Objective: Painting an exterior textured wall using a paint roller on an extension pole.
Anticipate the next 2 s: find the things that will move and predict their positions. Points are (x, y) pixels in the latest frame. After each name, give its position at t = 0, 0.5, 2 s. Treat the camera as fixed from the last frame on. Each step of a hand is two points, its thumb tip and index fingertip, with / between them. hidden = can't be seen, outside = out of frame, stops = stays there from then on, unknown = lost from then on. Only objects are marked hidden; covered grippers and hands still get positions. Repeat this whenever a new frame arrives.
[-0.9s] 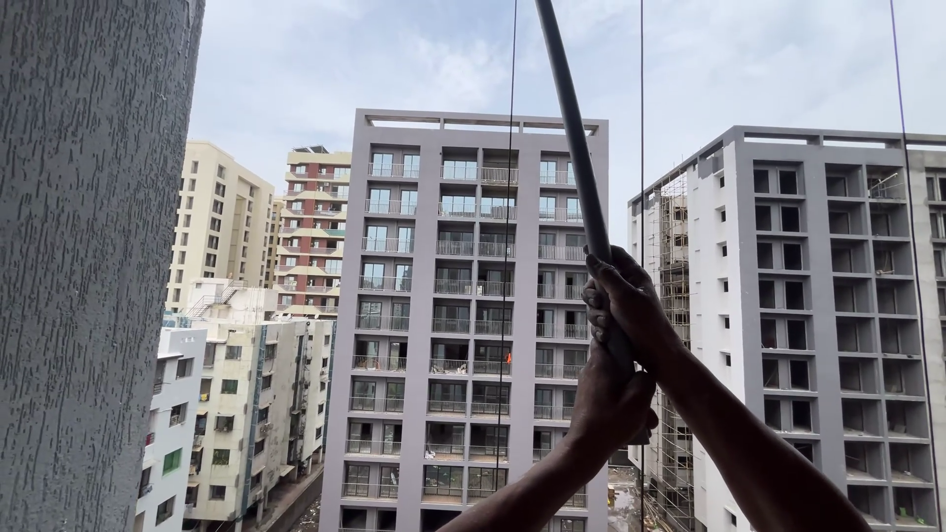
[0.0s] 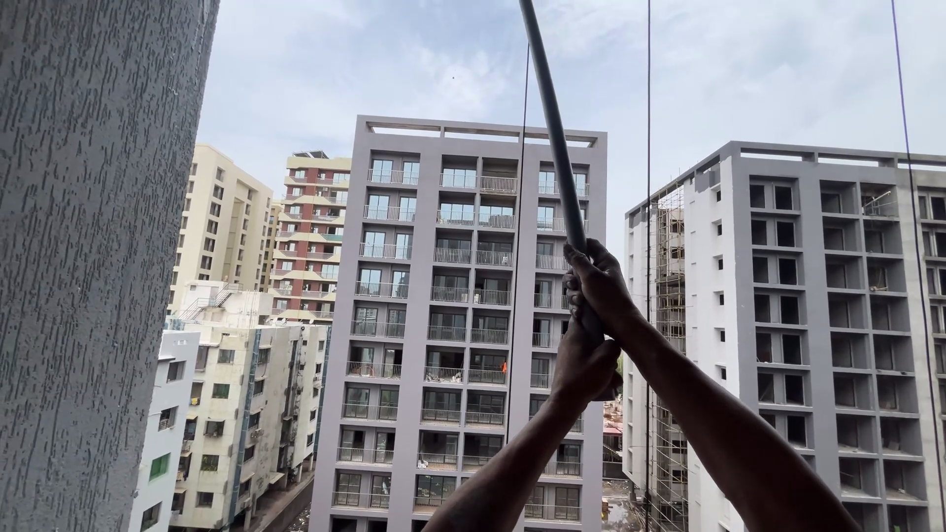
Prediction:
gray paint roller extension pole: (563, 170) (567, 178) (873, 223)
left hand: (612, 346)/(602, 322) (616, 371)/(609, 341) outside
right hand: (568, 246)/(566, 249) (567, 253)/(562, 252) (884, 324)/(874, 317)

